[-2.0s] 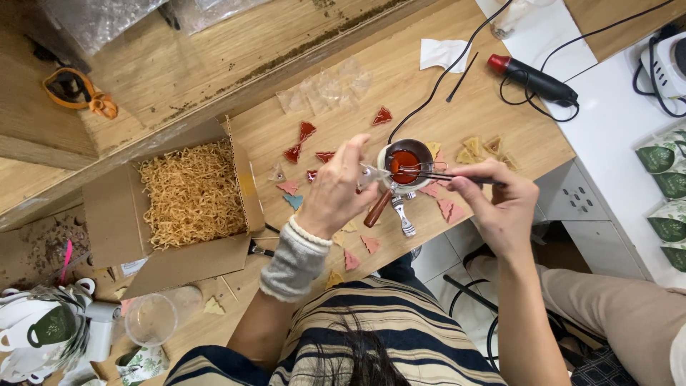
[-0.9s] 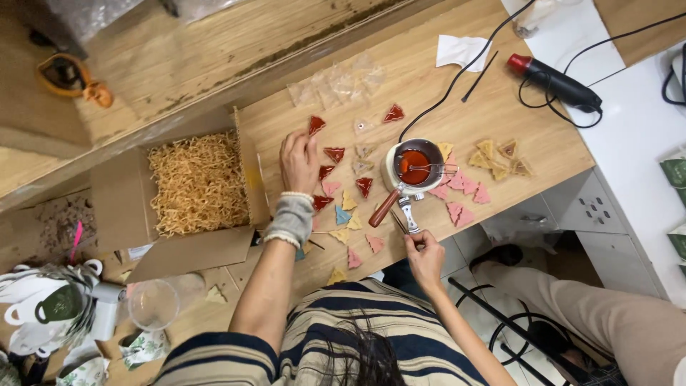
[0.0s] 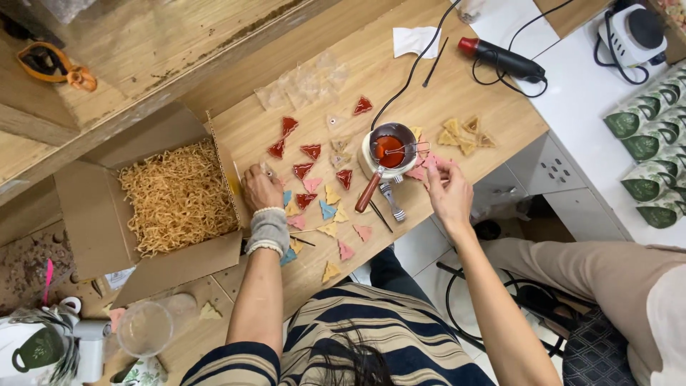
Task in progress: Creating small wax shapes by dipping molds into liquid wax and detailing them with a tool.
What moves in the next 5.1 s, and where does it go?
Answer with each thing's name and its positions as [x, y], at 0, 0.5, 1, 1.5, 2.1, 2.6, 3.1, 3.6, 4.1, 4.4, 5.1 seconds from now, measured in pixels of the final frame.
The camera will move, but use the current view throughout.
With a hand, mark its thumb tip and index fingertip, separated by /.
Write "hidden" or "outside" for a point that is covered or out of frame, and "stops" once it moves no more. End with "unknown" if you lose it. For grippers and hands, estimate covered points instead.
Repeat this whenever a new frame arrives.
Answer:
small wire-handled metal ladle: [401, 150] [408, 142] [404, 155] [423, 131] [427, 116] [419, 127] [402, 152] [433, 132] [431, 121] [432, 115] [437, 119]
clear tree-shaped mold: [268, 172] [278, 167] [365, 153] [394, 143] [407, 139] [384, 142] [383, 146] [400, 143] [410, 138] [411, 136] [389, 142]
left hand: [274, 178]/[258, 171] [285, 172]/[265, 164] [365, 165]/[348, 140] [387, 159]/[376, 122] [403, 153]/[392, 112] [383, 156]/[367, 116] [382, 159]/[365, 122] [396, 157]/[383, 117] [414, 150]/[401, 109] [413, 149]/[400, 108] [389, 156]/[372, 115]
right hand: [431, 166]/[436, 170] [425, 128]/[432, 133] [428, 127]/[431, 140] [461, 97]/[458, 116] [453, 113]/[459, 121] [437, 122]/[441, 132] [426, 131]/[426, 142] [476, 100]/[471, 117] [461, 110]/[464, 122] [454, 128]/[465, 134] [490, 100]/[481, 116]

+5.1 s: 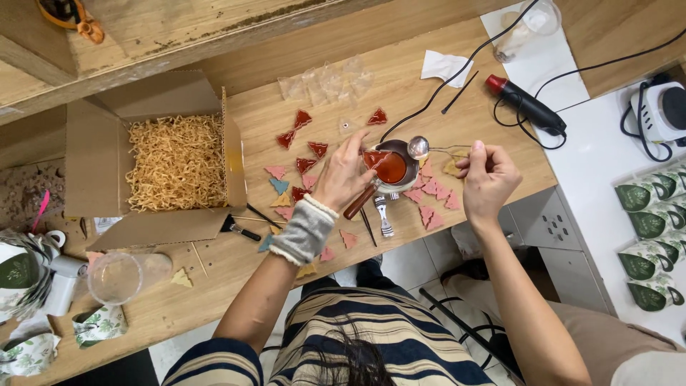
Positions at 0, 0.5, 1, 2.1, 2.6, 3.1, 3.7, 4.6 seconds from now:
small wire-handled metal ladle: [426, 148] [391, 167] [395, 167] [383, 157] [389, 157] [389, 153] [405, 162] [390, 167]
clear tree-shaped mold: [346, 125] [346, 125] [346, 125] [346, 125] [346, 125] [346, 125] [336, 131] [325, 137]
clear tree-shaped mold: [374, 159] [316, 160] [259, 159] stops
left hand: [373, 172]/[365, 129] [321, 172]/[302, 140] [272, 165]/[253, 150] unknown
right hand: [479, 142]/[468, 155] [417, 158]/[415, 167] [425, 157]/[423, 164] [406, 148]/[404, 153] [411, 148]/[408, 154] [412, 146]/[409, 153] [428, 158]/[425, 163] [405, 163]/[408, 168]

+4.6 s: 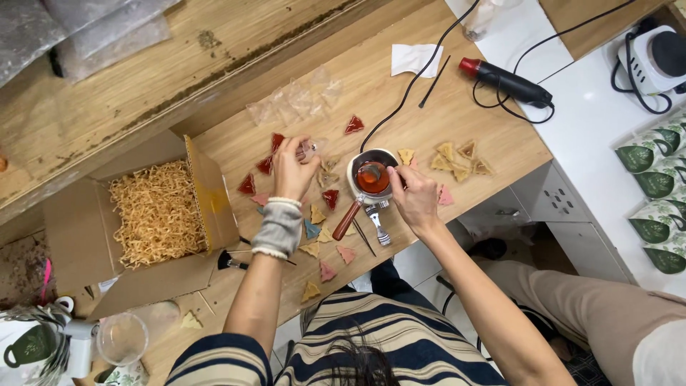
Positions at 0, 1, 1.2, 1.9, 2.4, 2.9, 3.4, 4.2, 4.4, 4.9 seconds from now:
small wire-handled metal ladle: [375, 175] [382, 167] [380, 165] [378, 176] [371, 187] [385, 170] [380, 165] [366, 183] [368, 186] [389, 163]
clear tree-shaped mold: [307, 151] [357, 177] [366, 173] [333, 183] [333, 186] [362, 181] [367, 175] [334, 185] [335, 185] [357, 178]
left hand: [317, 159]/[308, 140] [361, 183]/[353, 146] [373, 179]/[363, 138] [340, 186]/[326, 150] [340, 190]/[325, 153] [367, 186]/[356, 149] [372, 180]/[361, 141] [341, 187]/[328, 151] [341, 188]/[328, 152] [360, 184]/[348, 147]
right hand: [390, 169]/[394, 173] [422, 152]/[418, 165] [410, 169]/[413, 175] [390, 176]/[395, 179] [402, 171]/[398, 178] [425, 155]/[419, 167] [412, 180]/[414, 183] [389, 172]/[393, 177] [397, 170]/[394, 178] [434, 147]/[427, 159]

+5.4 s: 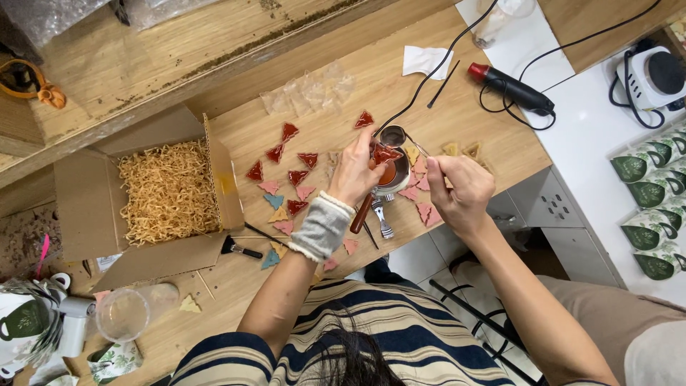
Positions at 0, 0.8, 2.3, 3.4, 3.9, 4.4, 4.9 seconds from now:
black tweezers: [370, 234] [370, 234] [477, 180] [399, 180] [377, 193] [380, 193] [424, 183]
small wire-handled metal ladle: [399, 137] [385, 173] [342, 179] stops
clear tree-shaped mold: [384, 154] [362, 163] [347, 170] [361, 161] [361, 161] [359, 159] [347, 154]
left hand: [385, 165]/[376, 127] [364, 171]/[352, 134] [350, 180]/[335, 136] [364, 170]/[347, 119] [360, 170]/[346, 119] [358, 168]/[344, 118] [350, 165]/[332, 116]
right hand: [431, 155]/[433, 160] [416, 155]/[416, 163] [465, 182]/[461, 171] [385, 177]/[385, 163] [386, 199]/[371, 181] [386, 205]/[374, 188] [410, 183]/[413, 171]

